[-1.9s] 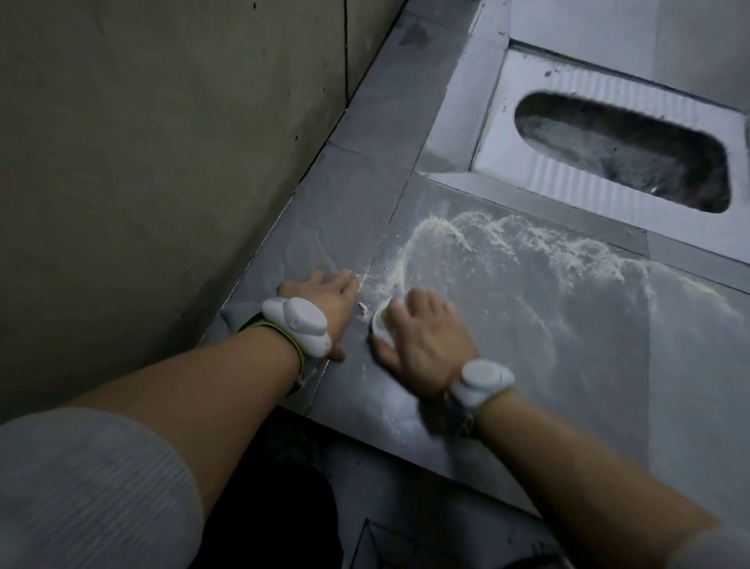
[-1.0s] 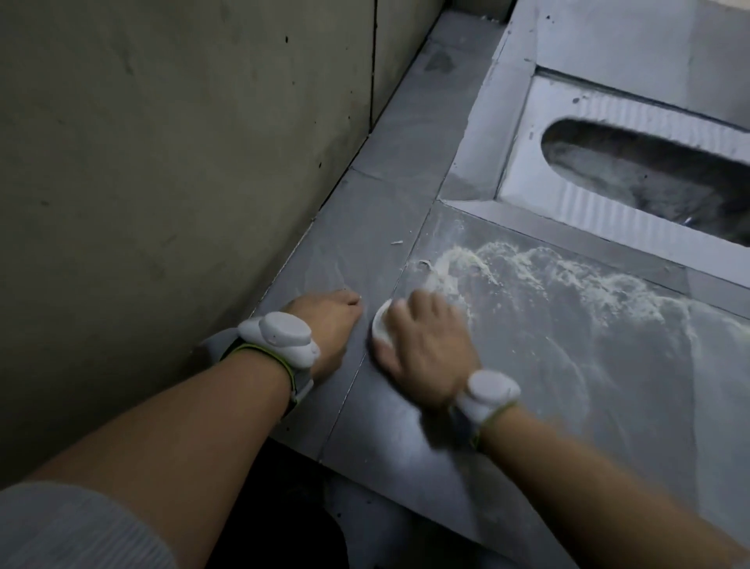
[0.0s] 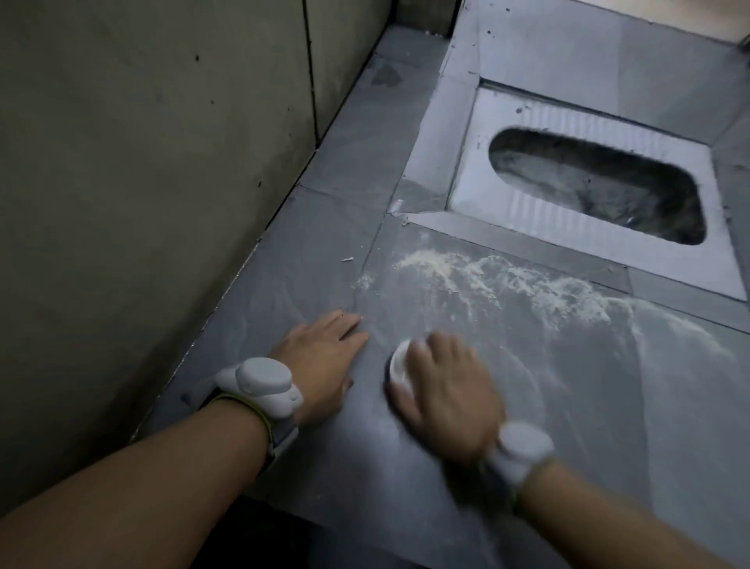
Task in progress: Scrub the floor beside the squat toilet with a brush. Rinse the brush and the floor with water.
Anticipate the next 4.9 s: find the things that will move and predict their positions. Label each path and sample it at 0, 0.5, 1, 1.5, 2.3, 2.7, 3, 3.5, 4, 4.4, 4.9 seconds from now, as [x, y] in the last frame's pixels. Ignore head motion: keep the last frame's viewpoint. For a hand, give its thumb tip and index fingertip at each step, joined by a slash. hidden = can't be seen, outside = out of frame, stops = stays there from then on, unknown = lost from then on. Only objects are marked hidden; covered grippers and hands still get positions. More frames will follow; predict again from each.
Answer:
white oval scrub brush: [402, 364] [448, 300] [566, 335] [631, 456] [530, 430] [550, 435] [559, 355] hidden hidden hidden hidden
left hand: [359, 370]/[374, 321] [407, 407]/[414, 331] [424, 405]/[429, 333] [455, 452]/[446, 382] [404, 447]/[402, 380] [399, 455]/[402, 383] [418, 422]/[400, 395] unknown
right hand: [394, 378]/[416, 355] [441, 305]/[464, 296] [560, 337]/[579, 338] [617, 462]/[635, 455] [518, 438]/[550, 425] [533, 444]/[560, 437] [545, 357]/[573, 357] unknown

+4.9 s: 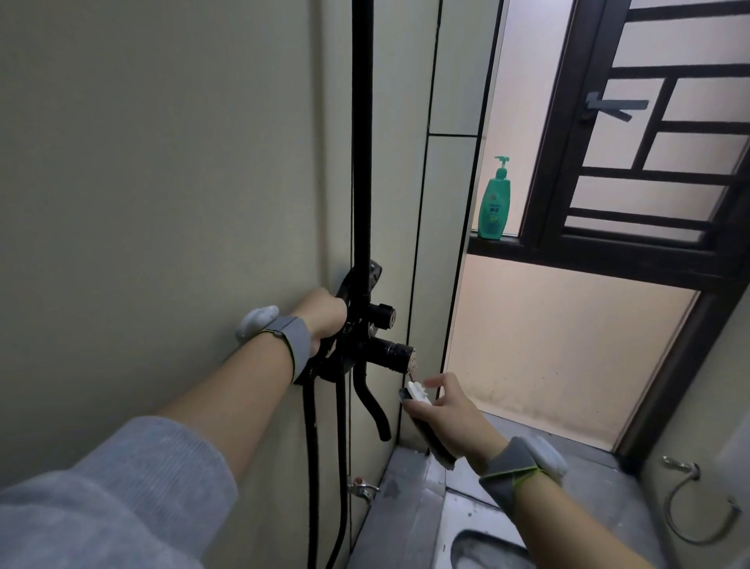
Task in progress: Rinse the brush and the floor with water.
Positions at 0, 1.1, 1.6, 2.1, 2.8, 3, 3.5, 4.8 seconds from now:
white oval scrub brush: [427, 422] [414, 413] [419, 399] [490, 444] outside outside outside outside
black handheld shower head with hose: [362, 282] [371, 408] [371, 408] [403, 433] outside outside outside outside
left hand: [334, 310]/[337, 312] [345, 471]/[338, 453] [349, 472]/[340, 456] [384, 502]/[374, 483] outside outside outside outside
right hand: [403, 401]/[424, 386] [398, 415]/[419, 359] [407, 396]/[419, 364] [472, 432]/[484, 410] outside outside outside outside

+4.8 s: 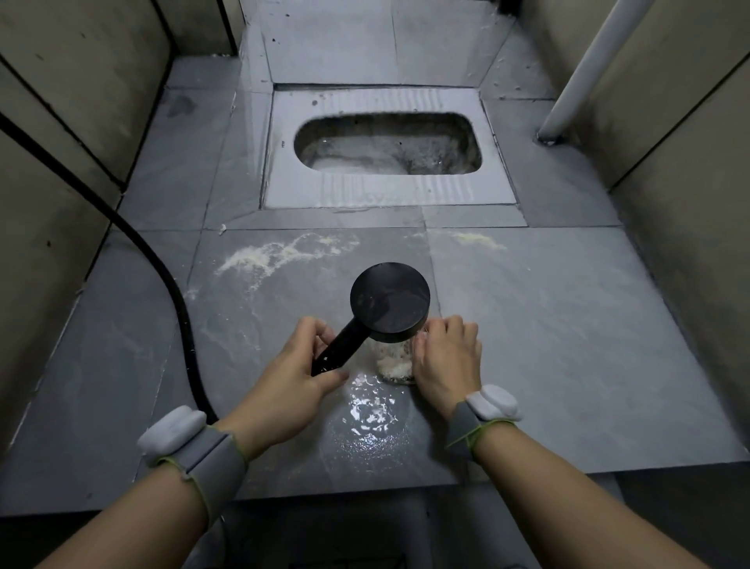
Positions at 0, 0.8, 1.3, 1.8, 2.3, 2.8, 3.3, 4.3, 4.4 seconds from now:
white oval scrub brush: [397, 359] [379, 358] [381, 357] [400, 367] [408, 374] [414, 377] [436, 386] [423, 381] [425, 383]
black handheld shower head with hose: [389, 303] [360, 308] [355, 302] [396, 305] [406, 308] [414, 314] [449, 308] [477, 340] [478, 351]
left hand: [346, 366]/[334, 346] [322, 374]/[310, 355] [319, 368]/[304, 350] [362, 368]/[347, 351] [371, 370]/[357, 352] [377, 376]/[363, 358] [426, 388]/[403, 366] [416, 339]/[432, 330] [423, 346]/[419, 357]
right hand: [413, 329]/[427, 331] [372, 346]/[401, 338] [400, 333]/[402, 330] [420, 346]/[424, 334] [420, 359]/[433, 348] [441, 352]/[440, 351] [429, 347]/[437, 329] [464, 366]/[445, 359] [464, 376]/[444, 372]

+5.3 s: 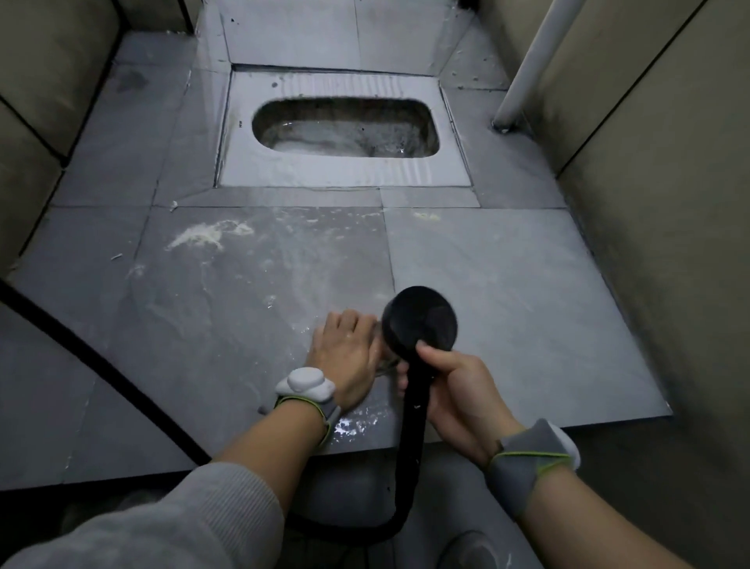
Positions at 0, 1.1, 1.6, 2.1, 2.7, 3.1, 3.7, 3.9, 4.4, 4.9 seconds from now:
white oval scrub brush: [382, 354] [353, 352] [366, 355] [361, 335] [387, 327] [393, 337] [464, 322] [483, 310] [553, 366] [641, 423]
black handheld shower head with hose: [418, 324] [401, 319] [347, 304] [311, 296] [346, 296] [362, 293] [431, 271] [457, 263] [530, 295] [609, 330]
left hand: [377, 336]/[372, 329] [341, 336]/[351, 340] [335, 302]/[330, 318] [290, 291]/[310, 311] [326, 287]/[343, 305] [343, 287]/[353, 302] [412, 264]/[423, 286] [442, 254]/[449, 276] [513, 279]/[513, 305] [595, 314]/[589, 337]
right hand: [410, 347]/[395, 351] [379, 343]/[373, 343] [363, 329]/[374, 323] [342, 351]/[374, 298] [379, 348]/[398, 304] [418, 354]/[400, 308] [462, 314]/[472, 318] [487, 302]/[488, 308] [557, 347]/[565, 361] [670, 392]/[623, 403]

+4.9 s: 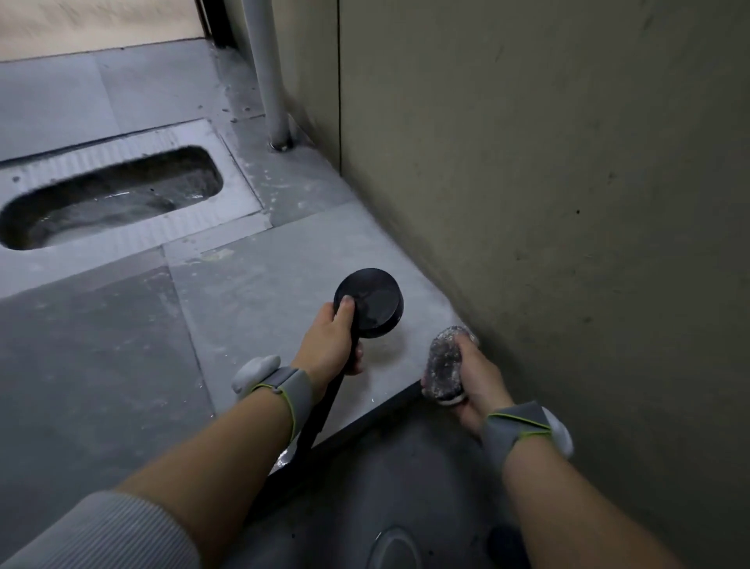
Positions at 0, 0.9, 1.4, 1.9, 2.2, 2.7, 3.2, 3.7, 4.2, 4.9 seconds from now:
white oval scrub brush: [446, 365] [481, 376] [464, 374] [455, 358] [446, 349] [446, 340] [442, 347] [388, 341] [350, 345] [301, 335]
black handheld shower head with hose: [369, 303] [427, 302] [444, 337] [414, 297] [401, 324] [414, 409] [406, 403] [317, 414] [251, 416] [203, 366]
left hand: [349, 295]/[359, 315] [407, 298]/[416, 313] [437, 333]/[422, 305] [407, 288]/[395, 266] [390, 313]/[386, 284] [405, 404]/[401, 364] [399, 396]/[393, 358] [303, 416]/[296, 392] [231, 421]/[237, 392] [186, 358]/[185, 351]
right hand: [449, 330]/[437, 352] [475, 344]/[476, 359] [472, 325]/[460, 342] [462, 324]/[459, 340] [452, 315]/[448, 331] [437, 324]/[444, 331] [439, 331]/[439, 334] [382, 328]/[387, 338] [342, 335]/[347, 335] [296, 351]/[304, 321]

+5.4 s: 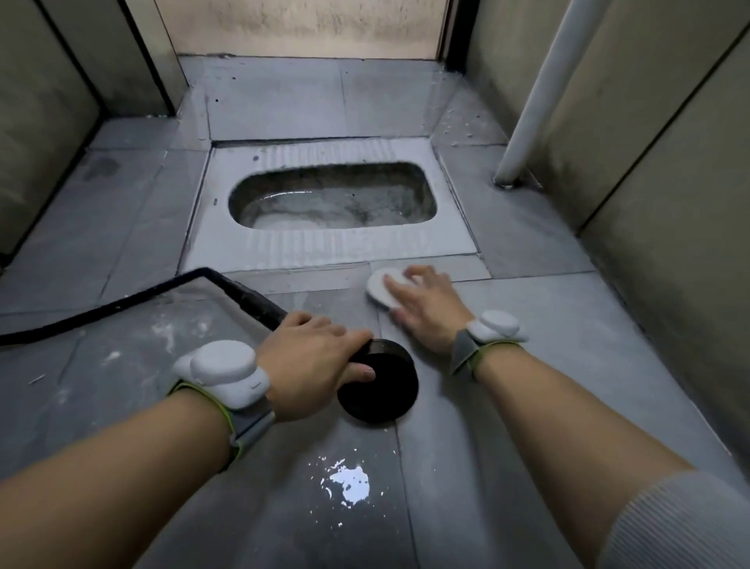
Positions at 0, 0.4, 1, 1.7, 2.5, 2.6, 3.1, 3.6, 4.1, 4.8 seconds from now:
white oval scrub brush: [388, 287] [423, 359] [525, 464] [585, 530] [409, 532] [399, 521] [348, 462] [333, 451] [337, 456] [311, 547]
black handheld shower head with hose: [379, 380] [385, 396] outside outside outside outside outside [222, 463] outside outside
left hand: [384, 365]/[373, 334] [381, 377]/[375, 349] outside/[435, 501] outside outside outside outside/[195, 537] [196, 451]/[189, 428] outside/[212, 527] outside
right hand: [393, 309]/[387, 277] [426, 397]/[412, 359] [508, 499]/[530, 442] [572, 553]/[590, 488] outside/[402, 470] outside/[392, 459] [331, 508]/[346, 407] [317, 489]/[333, 396] [319, 498]/[334, 402] outside/[298, 495]

